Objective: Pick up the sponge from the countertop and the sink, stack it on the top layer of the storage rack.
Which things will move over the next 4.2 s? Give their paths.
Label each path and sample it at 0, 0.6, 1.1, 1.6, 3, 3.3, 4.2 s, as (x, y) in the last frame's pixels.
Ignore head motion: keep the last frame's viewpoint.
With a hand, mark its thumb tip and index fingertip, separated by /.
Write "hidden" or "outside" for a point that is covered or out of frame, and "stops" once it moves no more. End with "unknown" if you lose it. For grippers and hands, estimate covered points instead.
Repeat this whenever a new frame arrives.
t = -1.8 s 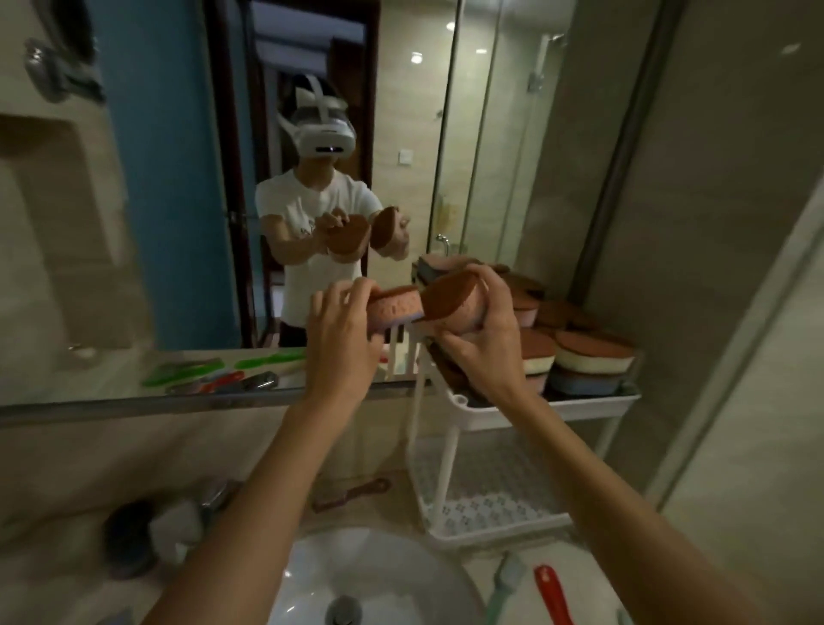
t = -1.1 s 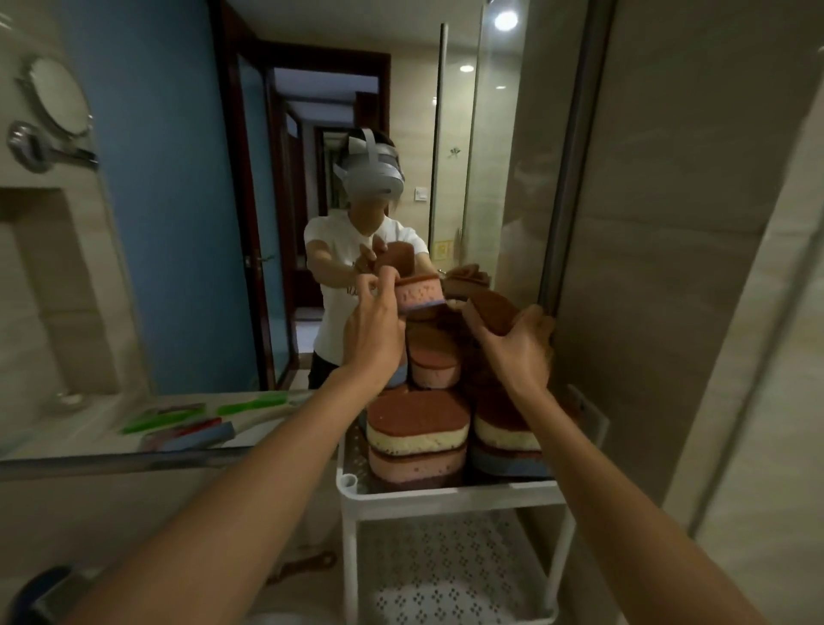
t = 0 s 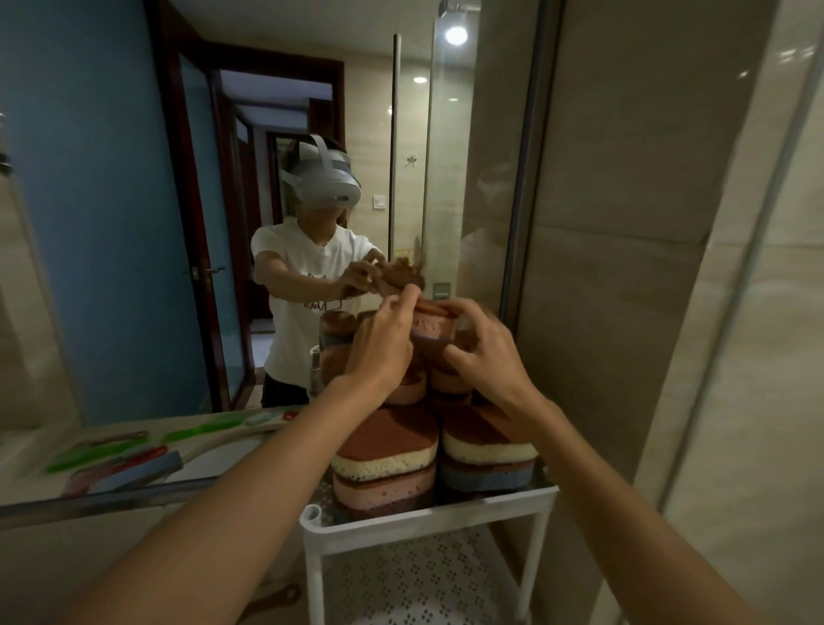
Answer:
pink sponge with brown top: (433, 323) (499, 346) (493, 356) (503, 357) hidden hidden hidden
blue sponge with brown top: outside outside outside outside outside outside (104, 613)
left hand: (400, 328)/(415, 293) (449, 371)/(441, 340) (449, 376)/(441, 349) (451, 359)/(443, 343) outside outside outside
right hand: (442, 344)/(437, 298) (518, 365)/(514, 338) (485, 366)/(488, 346) (481, 366)/(473, 343) outside outside outside/(116, 622)

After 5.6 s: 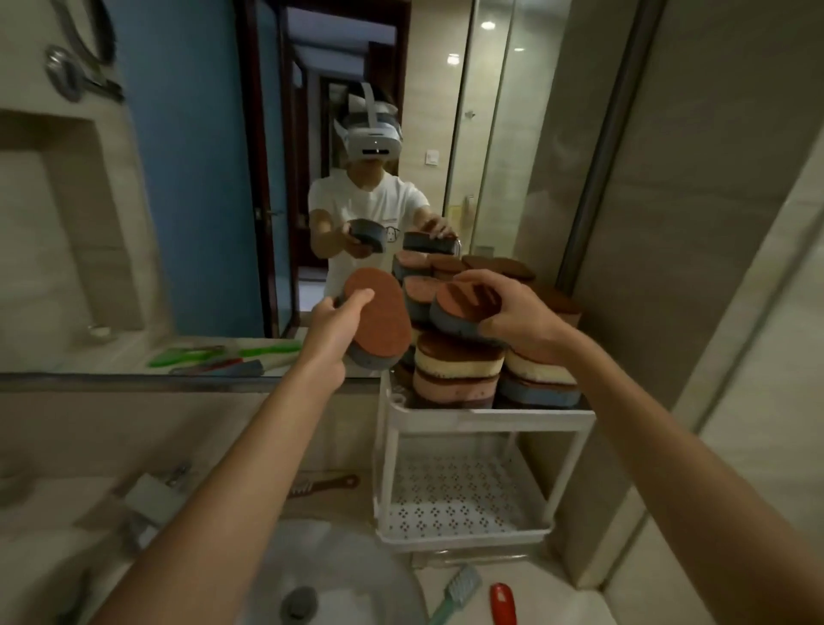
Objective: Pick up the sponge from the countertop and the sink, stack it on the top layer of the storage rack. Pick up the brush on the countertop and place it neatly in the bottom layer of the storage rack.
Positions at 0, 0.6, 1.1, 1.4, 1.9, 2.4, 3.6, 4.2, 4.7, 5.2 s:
blue sponge with brown top: (377, 317) (382, 332) (426, 252) (489, 242) (563, 315) (546, 330) (558, 337) stops
blue sponge with brown top: (465, 309) (457, 328) (467, 329) stops
left hand: (367, 284)/(358, 295) (377, 303)/(366, 314) (414, 232)/(391, 242) (483, 238)/(464, 240) (458, 344)/(408, 317) (455, 342)/(419, 317) (466, 354)/(421, 322) (468, 354)/(414, 319) (309, 407)/(306, 396) outside
right hand: (471, 331)/(454, 277) (475, 336)/(435, 297) (448, 294)/(460, 257) (490, 275)/(515, 234) (578, 331)/(565, 290) (557, 339)/(532, 300) (569, 362)/(607, 325) (563, 360)/(606, 314) (372, 456)/(356, 442) outside

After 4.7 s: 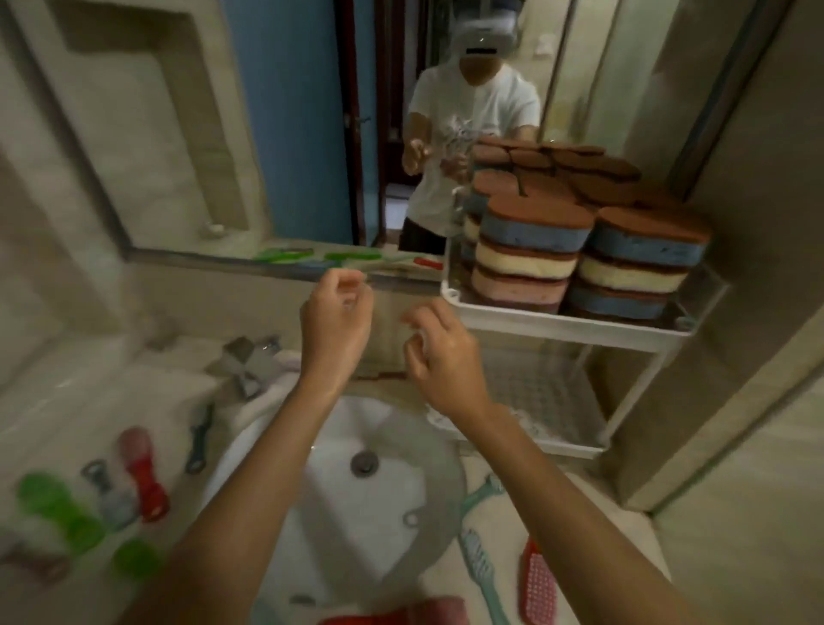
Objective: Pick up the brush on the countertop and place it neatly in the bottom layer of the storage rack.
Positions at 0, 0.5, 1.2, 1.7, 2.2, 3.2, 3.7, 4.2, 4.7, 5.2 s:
small mauve brush: (32, 562) (32, 562) (32, 562) (20, 563) outside (269, 413) (428, 443) (472, 413) (467, 393) (467, 389)
small dark blue brush: (108, 494) (108, 494) (108, 494) (95, 500) (115, 488) (325, 404) (475, 455) (533, 428) (510, 392) (492, 394)
left hand: (362, 284)/(361, 275) (34, 431)/(49, 425) (33, 513)/(23, 512) (9, 538)/outside (16, 549)/outside (279, 413)/(281, 405) (442, 448)/(439, 435) (483, 412)/(483, 421) (472, 400)/(475, 399) (465, 391)/(455, 382)
right hand: (416, 335)/(403, 322) (111, 442)/(107, 440) (87, 488)/(100, 472) (77, 500)/(112, 492) (102, 495)/(119, 484) (295, 418)/(296, 408) (497, 447)/(502, 437) (576, 437)/(573, 429) (519, 407)/(517, 412) (496, 403)/(490, 394)

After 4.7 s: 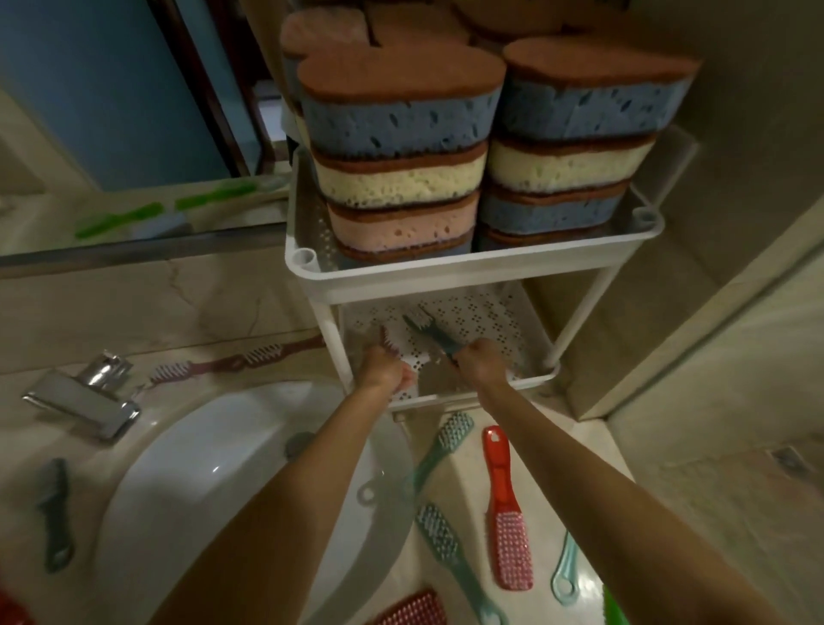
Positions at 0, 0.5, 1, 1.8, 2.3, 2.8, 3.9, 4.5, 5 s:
small mauve brush: (389, 354) (388, 347) (387, 344) (374, 336) (374, 330) (367, 331) (365, 338) stops
small dark blue brush: (439, 336) (421, 339) (408, 338) (418, 332) (411, 340) (389, 330) stops
small mint green brush: (457, 563) (457, 563) (457, 563) (457, 563) (457, 563) (457, 563) (457, 563) (471, 535) (496, 500)
left hand: (397, 360)/(401, 356) (388, 349)/(374, 339) (384, 346)/(362, 326) (389, 366)/(375, 339) (387, 345)/(378, 326) (388, 347)/(370, 322) (381, 511)/(385, 508) (400, 498)/(384, 484) (415, 472)/(406, 476)
right hand: (453, 351)/(452, 359) (428, 350)/(419, 339) (417, 363)/(407, 362) (427, 351)/(411, 334) (427, 339)/(416, 330) (403, 335)/(389, 322) (433, 543)/(450, 518) (458, 545)/(470, 540) (488, 512)/(496, 483)

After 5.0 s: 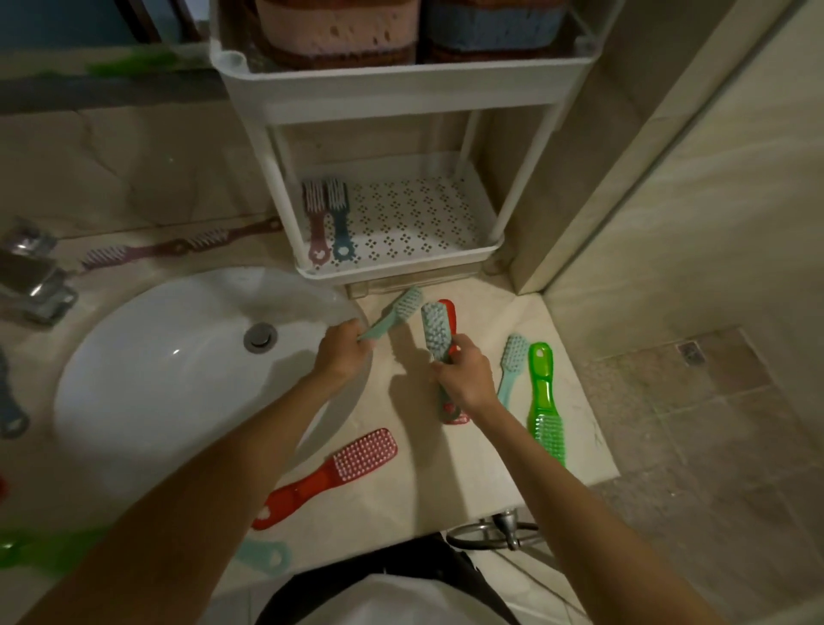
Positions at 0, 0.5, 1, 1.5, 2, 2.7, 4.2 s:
small mint green brush: (389, 318) (357, 238) (325, 214) (330, 210) (386, 210) stops
small mint green brush: (442, 354) (426, 245) (380, 223) (363, 211) stops
left hand: (368, 337)/(361, 342) (332, 254)/(342, 255) (334, 239)/(333, 231) (339, 232)/(345, 230) (377, 218)/(380, 236) (366, 259)/(365, 225) (430, 364)/(434, 346)
right hand: (433, 360)/(442, 340) (414, 240)/(411, 241) (380, 207)/(383, 203) (368, 189)/(365, 202) (401, 207)/(391, 196) (386, 201)/(380, 201) (506, 383)/(519, 361)

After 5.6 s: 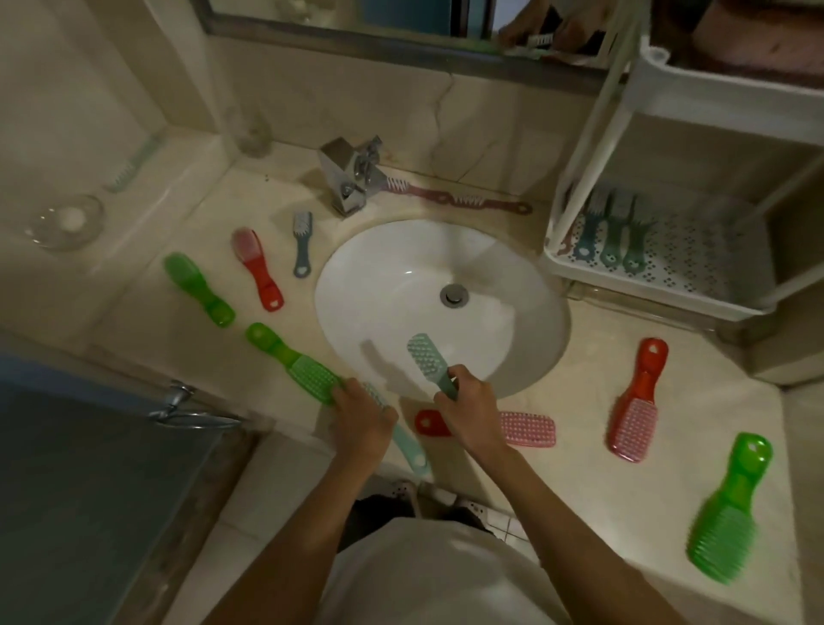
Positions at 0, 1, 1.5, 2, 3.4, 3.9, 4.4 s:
small mint green brush: (438, 371) (632, 324) (731, 218) (694, 216) (738, 202) stops
small mint green brush: (397, 429) (525, 315) (625, 236) (613, 228) (654, 222) (693, 248) (683, 246)
left hand: (390, 406)/(354, 385) (515, 323)/(526, 313) (614, 238)/(626, 252) (608, 227)/(620, 236) (650, 225)/(650, 234) (652, 242)/(652, 251) (631, 266)/(646, 250)
right hand: (441, 391)/(446, 376) (598, 346)/(623, 319) (692, 243)/(701, 233) (668, 228)/(672, 234) (666, 224)/(660, 224) (715, 219)/(702, 229) (714, 222)/(692, 233)

